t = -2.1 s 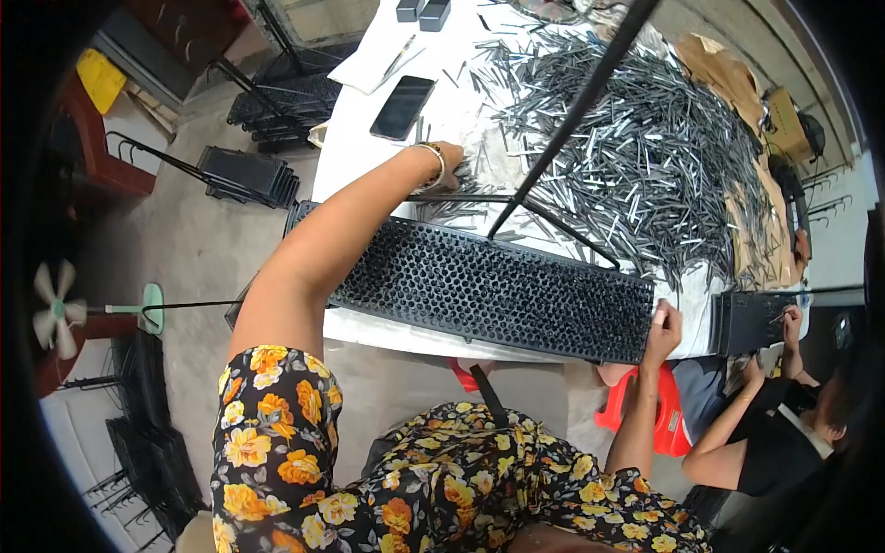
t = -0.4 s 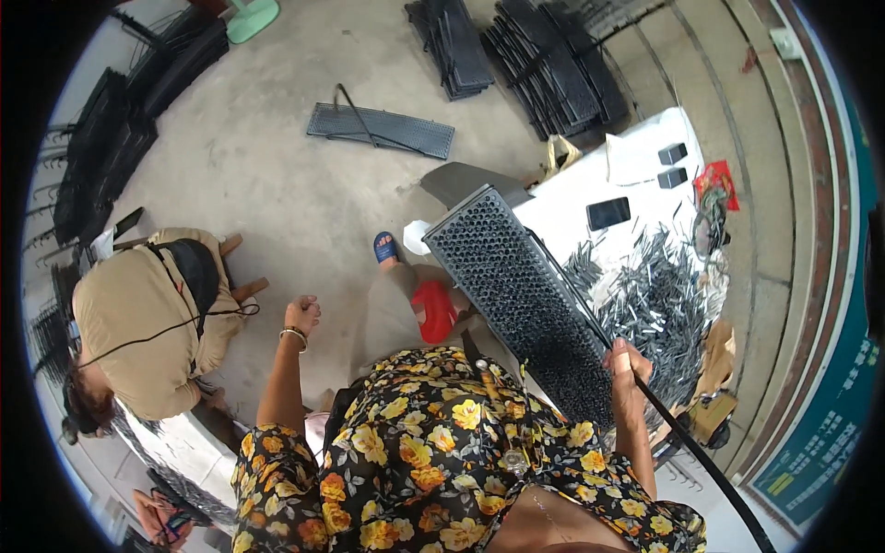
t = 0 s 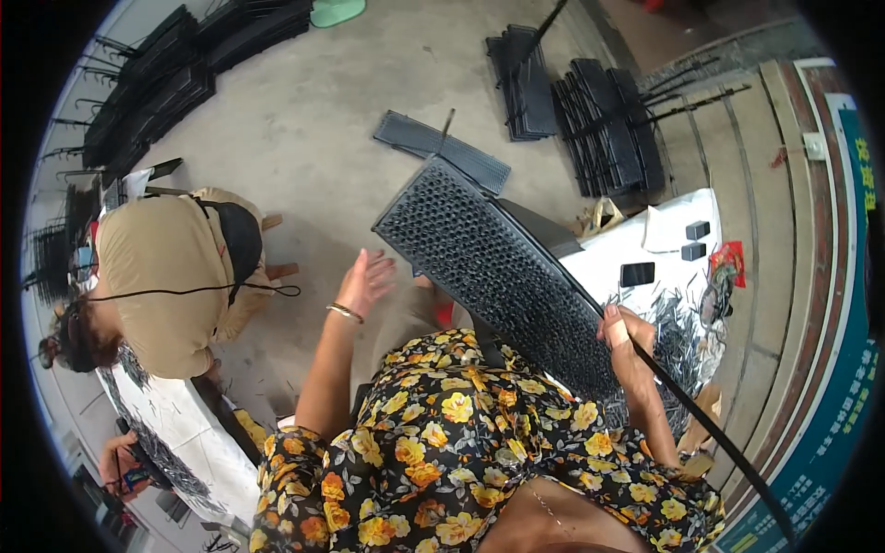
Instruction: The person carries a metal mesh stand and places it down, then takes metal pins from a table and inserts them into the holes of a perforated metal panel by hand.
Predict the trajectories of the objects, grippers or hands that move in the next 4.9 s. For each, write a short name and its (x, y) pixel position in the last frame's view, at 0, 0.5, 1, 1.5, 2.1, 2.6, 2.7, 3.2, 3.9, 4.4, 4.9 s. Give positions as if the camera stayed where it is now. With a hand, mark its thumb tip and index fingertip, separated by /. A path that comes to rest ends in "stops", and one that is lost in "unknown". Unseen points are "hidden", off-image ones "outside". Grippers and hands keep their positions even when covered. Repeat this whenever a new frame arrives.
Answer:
black mesh stand with hooked rod, filled with pins: (501, 276) (508, 203) (558, 131) (528, 170) (505, 182) (512, 174) (514, 164) (518, 154) (555, 169) (635, 122) (685, 128)
empty black mesh stand with hooked rod: (442, 149) (437, 160) (432, 170) (447, 188) (441, 195) (434, 199) (558, 319) stops
left hand: (363, 250)/(383, 252) (365, 169)/(405, 165) (424, 190)/(413, 184) (442, 285)/(439, 276) (428, 385)/(436, 366) (457, 305)/(451, 286) (448, 304)/(441, 276) (243, 266)/(244, 259) (302, 201)/(307, 196) (593, 29)/(595, 18) (807, 115)/(795, 123)
right hand: (610, 307)/(606, 335) (671, 216)/(665, 265) (690, 143)/(681, 185) (597, 169)/(594, 192) (557, 188)/(556, 208) (579, 172)/(579, 197) (588, 162)/(585, 186) (590, 158)/(584, 181) (591, 164)/(580, 178) (659, 129)/(646, 139) (639, 135)/(622, 145)

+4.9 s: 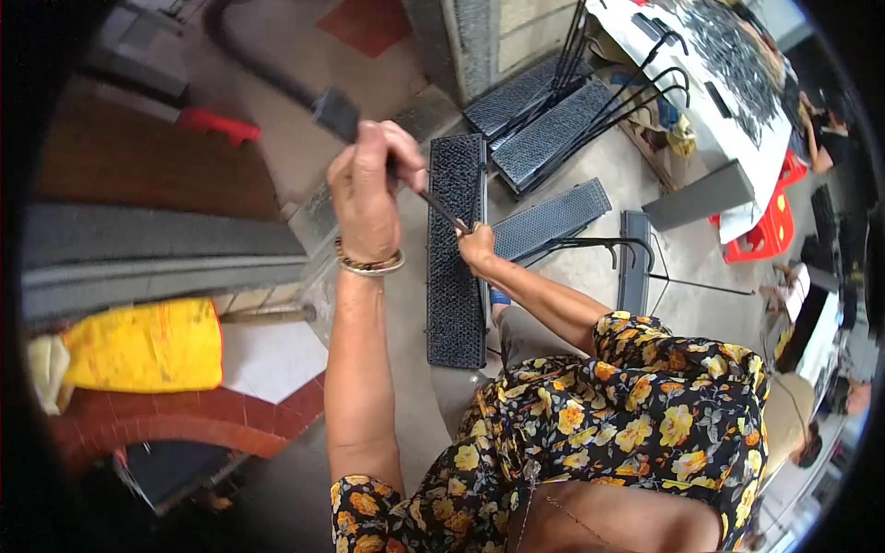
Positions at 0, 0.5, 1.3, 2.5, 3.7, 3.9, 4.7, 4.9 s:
black mesh stand with hooked rod, filled with pins: (455, 252) (445, 267) (450, 273) (414, 243) (456, 222) (445, 206) (344, 137) (344, 137)
left hand: (376, 130)/(408, 156) (270, 296)/(346, 329) (318, 302)/(369, 364) (324, 220)/(349, 254) (413, 112)/(426, 145) (410, 95)/(424, 124) (456, 248)/(454, 239) (443, 291)/(443, 287)
right hand: (454, 219)/(467, 237) (439, 256)/(460, 272) (463, 282)/(464, 280) (435, 189)/(439, 175) (438, 198)/(447, 199) (434, 184)/(441, 184) (555, 320)/(558, 321) (569, 346)/(567, 347)

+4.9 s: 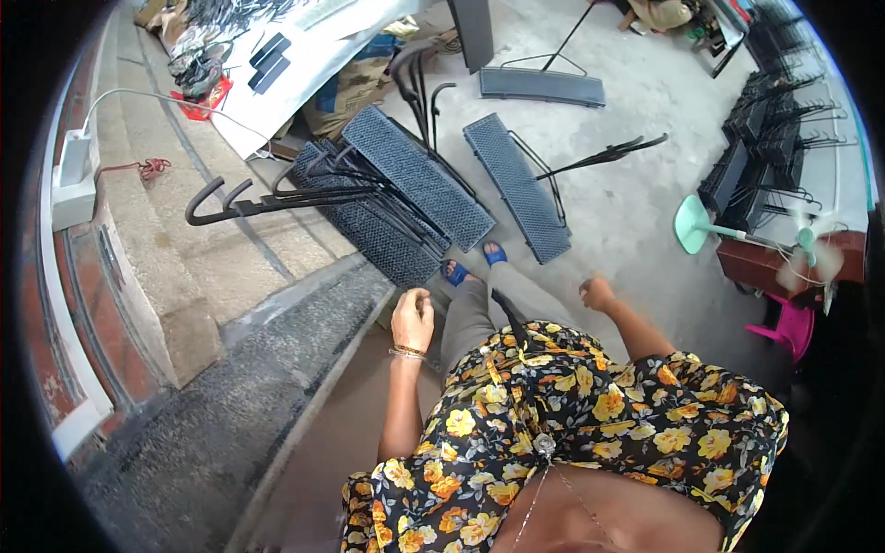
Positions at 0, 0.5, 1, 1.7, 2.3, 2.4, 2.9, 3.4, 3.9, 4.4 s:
empty black mesh stand with hooked rod: (542, 86) (542, 86) (542, 86) (542, 86) (542, 86) (542, 86) (542, 86) (476, 261) (478, 283) (490, 292)
small nested stack of empty mesh stands: (516, 187) (516, 187) (516, 187) (348, 373) (362, 312) (365, 310) (373, 307) (344, 353) (317, 358) (333, 357)
left hand: (422, 298)/(421, 292) (402, 368)/(399, 365) (379, 341)/(363, 332) (362, 356)/(355, 359) (387, 354)/(377, 354) (390, 353)/(381, 352) (400, 349)/(392, 349) (390, 366)/(375, 358) (373, 367)/(374, 360) (405, 376)/(408, 370)
right hand: (583, 293)/(580, 293) (545, 293)/(540, 288) (514, 269)/(515, 265) (534, 338)/(532, 335) (561, 288)/(561, 285) (566, 272)/(566, 268) (562, 172)/(581, 160) (606, 224)/(595, 230) (606, 267)/(597, 275) (612, 262)/(601, 285)

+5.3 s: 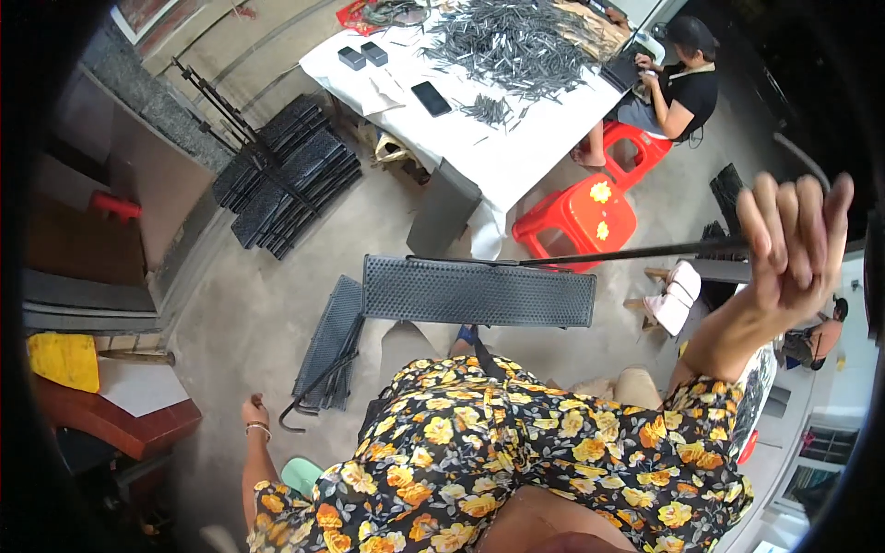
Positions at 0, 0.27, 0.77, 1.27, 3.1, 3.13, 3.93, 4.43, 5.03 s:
empty black mesh stand with hooked rod: (478, 292) (470, 312) (495, 276) (486, 284) (531, 285) (532, 285) (486, 338) stops
left hand: (262, 408)/(263, 399) (314, 358)/(313, 355) (378, 295)/(400, 297) (388, 317)/(401, 319) (445, 307)/(412, 301) (445, 305)/(412, 299) (402, 261)/(367, 242) (439, 244)/(399, 224) (394, 266)/(387, 260)
right hand: (839, 180)/(819, 269) (840, 128)/(851, 225) (786, 52)/(812, 122) (765, 85)/(787, 137) (652, 240)/(650, 248) (651, 239)/(651, 247) (548, 234)/(569, 209) (502, 233)/(518, 220) (488, 258)/(486, 253)

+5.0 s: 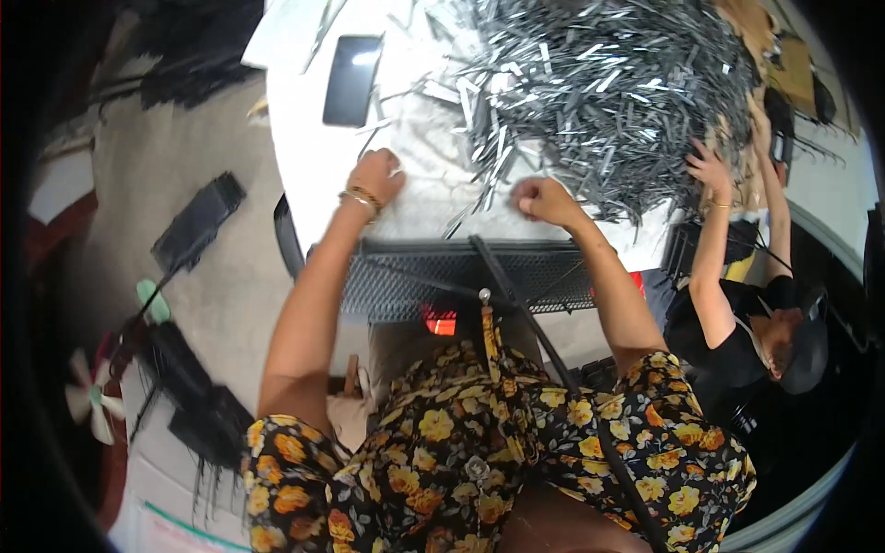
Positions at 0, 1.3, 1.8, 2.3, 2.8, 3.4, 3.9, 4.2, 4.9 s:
empty black mesh stand with hooked rod: (463, 279) (463, 279) (463, 279) (460, 301) (521, 289) (540, 287) (531, 288) (516, 290) (513, 296)
handful of metal pins: hidden hidden (413, 175) (453, 244) (552, 224) (611, 218) (605, 228) (594, 240) (606, 225)
left hand: (405, 179)/(396, 168) (434, 129)/(428, 100) (444, 211)/(432, 172) (477, 278)/(471, 246) (553, 242)/(550, 227) (600, 233)/(606, 214) (617, 225)/(607, 223) (614, 223)/(606, 227) (620, 229)/(611, 223)
right hand: (523, 200)/(520, 194) (488, 202)/(483, 193) (492, 262)/(493, 249) (567, 382)/(567, 372) (642, 355)/(640, 344) (668, 347)/(665, 338) (666, 341)/(662, 334) (657, 337)/(654, 329) (653, 334)/(653, 327)

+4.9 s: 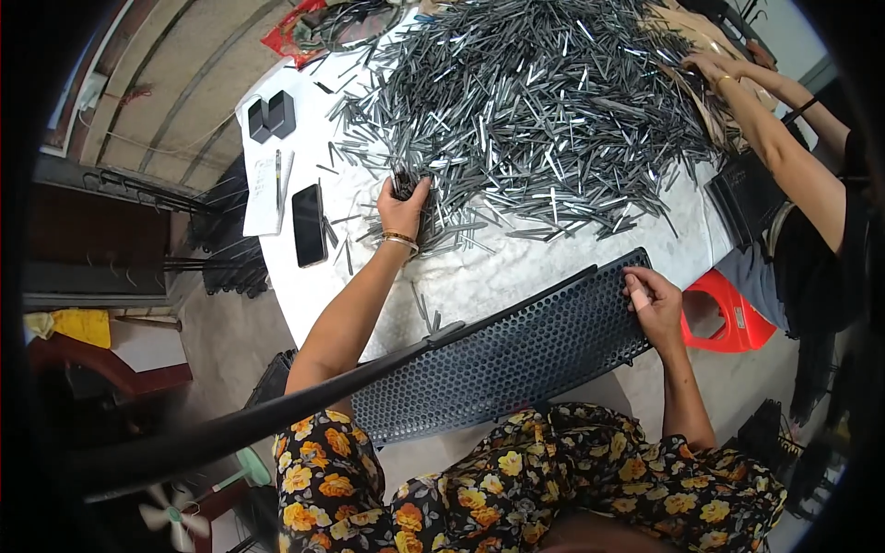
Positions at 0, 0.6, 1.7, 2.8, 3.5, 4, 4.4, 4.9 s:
empty black mesh stand with hooked rod: (498, 359) (519, 332) (522, 380) (522, 380) (492, 408) (517, 386) (541, 357) (559, 351)
handful of metal pins: (404, 185) (406, 163) (611, 481) (529, 496) (418, 542) (354, 491) (379, 481) (409, 482)
left hand: (425, 179)/(415, 182) (391, 140)/(391, 151) (605, 465)/(614, 441) (540, 489)/(553, 477) (415, 537)/(421, 533) (359, 482)/(365, 478) (388, 469)/(392, 464) (414, 479)/(414, 469)
right hand: (630, 279)/(626, 271) (680, 275)/(675, 267) (624, 507)/(623, 490) (549, 500)/(540, 474) (543, 476)/(537, 470) (700, 391)/(698, 378) (738, 344)/(735, 336) (747, 328)/(746, 319)

